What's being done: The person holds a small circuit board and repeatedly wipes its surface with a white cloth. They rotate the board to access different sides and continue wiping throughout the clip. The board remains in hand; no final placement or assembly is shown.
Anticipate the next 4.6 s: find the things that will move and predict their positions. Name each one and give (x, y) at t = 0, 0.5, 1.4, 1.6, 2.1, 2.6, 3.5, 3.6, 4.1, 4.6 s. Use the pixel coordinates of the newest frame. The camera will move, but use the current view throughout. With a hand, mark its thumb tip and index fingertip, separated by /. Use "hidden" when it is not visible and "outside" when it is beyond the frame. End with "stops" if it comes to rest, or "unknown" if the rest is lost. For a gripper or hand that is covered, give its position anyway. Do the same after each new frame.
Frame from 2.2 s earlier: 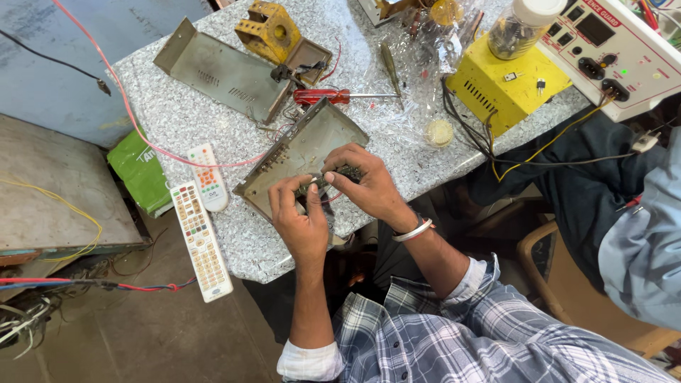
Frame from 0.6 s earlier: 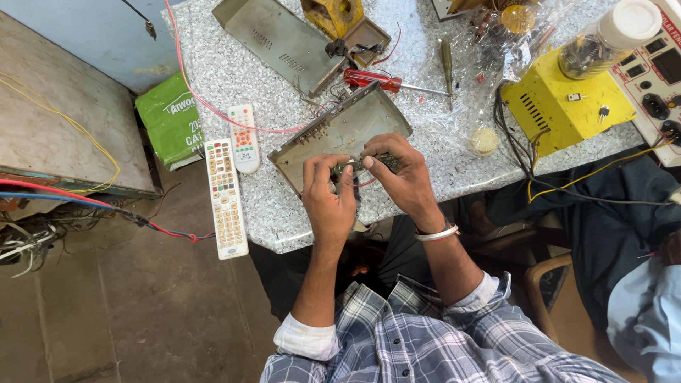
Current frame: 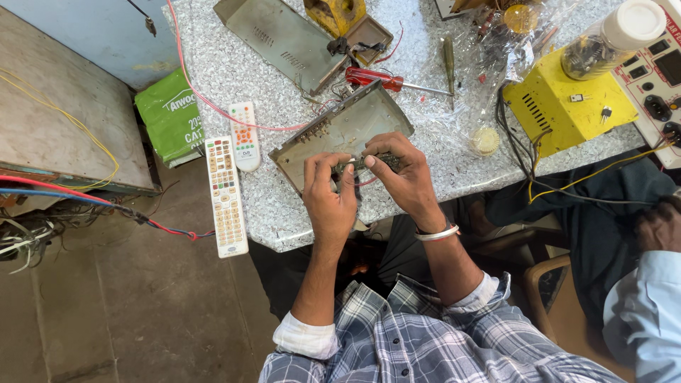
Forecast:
right hand: (366, 162)/(366, 156) (366, 162)/(366, 156) (366, 161)/(365, 157) (366, 162)/(366, 156) (366, 162)/(365, 156) (373, 160)/(374, 152) (377, 160)/(378, 153) stops

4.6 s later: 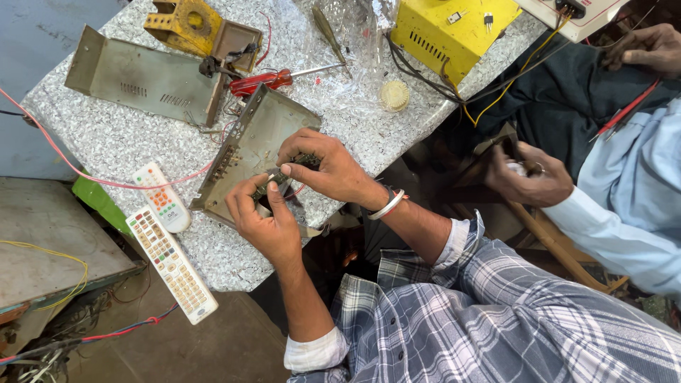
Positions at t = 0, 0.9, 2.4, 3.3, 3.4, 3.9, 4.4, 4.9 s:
small green circuit board: (284, 174) (284, 174) (284, 172) (285, 172) (285, 173) (277, 180) (274, 189) (274, 191)
left hand: (273, 181)/(264, 179) (273, 181)/(263, 179) (274, 181)/(265, 177) (273, 181)/(265, 177) (273, 181)/(265, 177) (261, 189)/(252, 184) (261, 200)/(248, 195) (263, 202)/(247, 195)

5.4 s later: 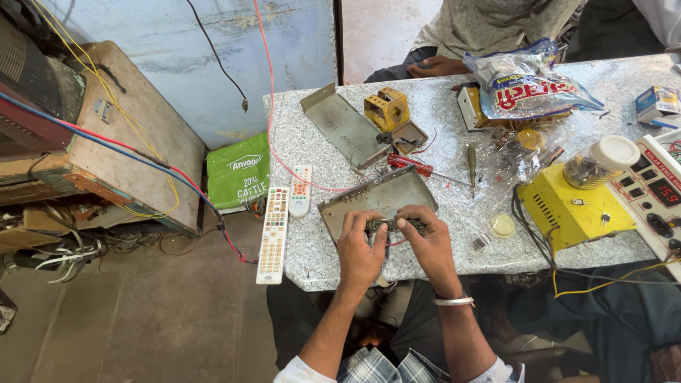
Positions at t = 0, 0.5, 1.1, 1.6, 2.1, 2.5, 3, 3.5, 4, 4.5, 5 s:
small green circuit board: (394, 226) (394, 226) (394, 223) (402, 220) (408, 220) (408, 221) (409, 222) (408, 223) (407, 225) (407, 225) (402, 222)
left hand: (385, 227)/(378, 216) (384, 227)/(378, 216) (385, 225)/(379, 214) (392, 222)/(386, 214) (398, 223)/(389, 214) (398, 223)/(390, 214) (399, 223)/(390, 215) (399, 225)/(391, 217) (397, 227)/(392, 218) (394, 227)/(388, 219) (391, 223)/(386, 214)
right hand: (398, 223)/(399, 218) (399, 223)/(399, 219) (400, 221)/(401, 216) (406, 219)/(407, 214) (411, 219)/(412, 215) (412, 220)/(413, 216) (413, 221)/(414, 216) (412, 223)/(413, 217) (414, 225)/(414, 218) (412, 224)/(415, 218) (406, 222)/(407, 216)

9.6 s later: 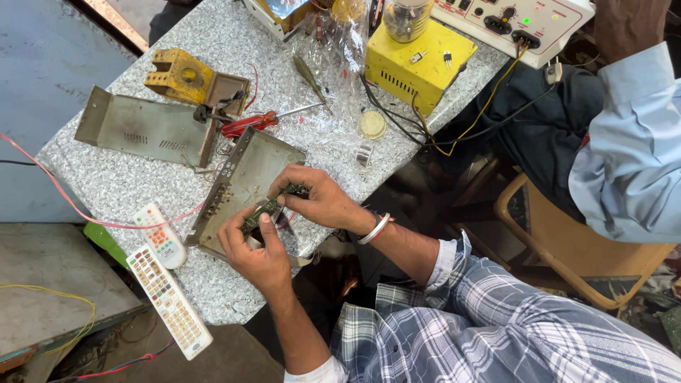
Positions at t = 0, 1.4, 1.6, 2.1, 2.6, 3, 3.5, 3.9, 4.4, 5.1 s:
small green circuit board: (275, 204) (276, 204) (275, 204) (274, 203) (274, 204) (274, 205) (271, 206) (269, 208) (266, 208) (255, 218)
left hand: (265, 214)/(251, 210) (265, 211)/(253, 209) (265, 212)/(252, 208) (264, 213)/(252, 209) (265, 213)/(251, 209) (265, 213)/(250, 209) (263, 215)/(247, 212) (259, 217)/(244, 213) (252, 219)/(244, 215) (236, 233)/(232, 223)
right hand: (280, 201)/(274, 197) (280, 201)/(274, 197) (280, 201)/(274, 197) (280, 202)/(274, 197) (281, 202)/(273, 197) (279, 202)/(274, 198) (278, 202)/(271, 198) (277, 204)/(268, 199) (276, 204)/(270, 199) (303, 123)/(316, 72)

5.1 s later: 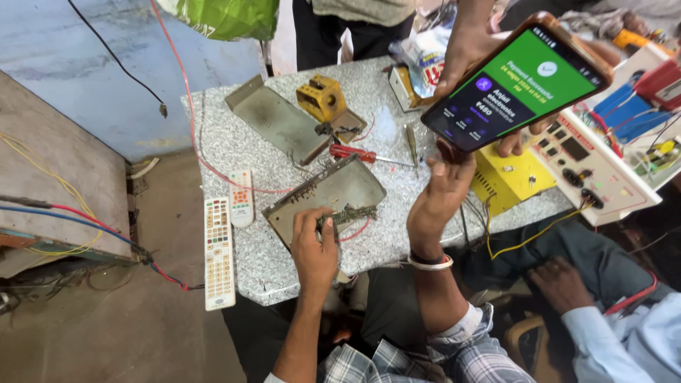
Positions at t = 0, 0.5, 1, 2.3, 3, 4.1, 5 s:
small green circuit board: (348, 216) (315, 229) (327, 233) (339, 215) (341, 210) (343, 210) (347, 209)
right hand: (438, 164)/(460, 138) (301, 214)/(299, 200) (315, 212)/(314, 210) (344, 217)/(346, 200) (351, 211)/(355, 196) (350, 218)/(353, 198) (358, 213)/(356, 201)

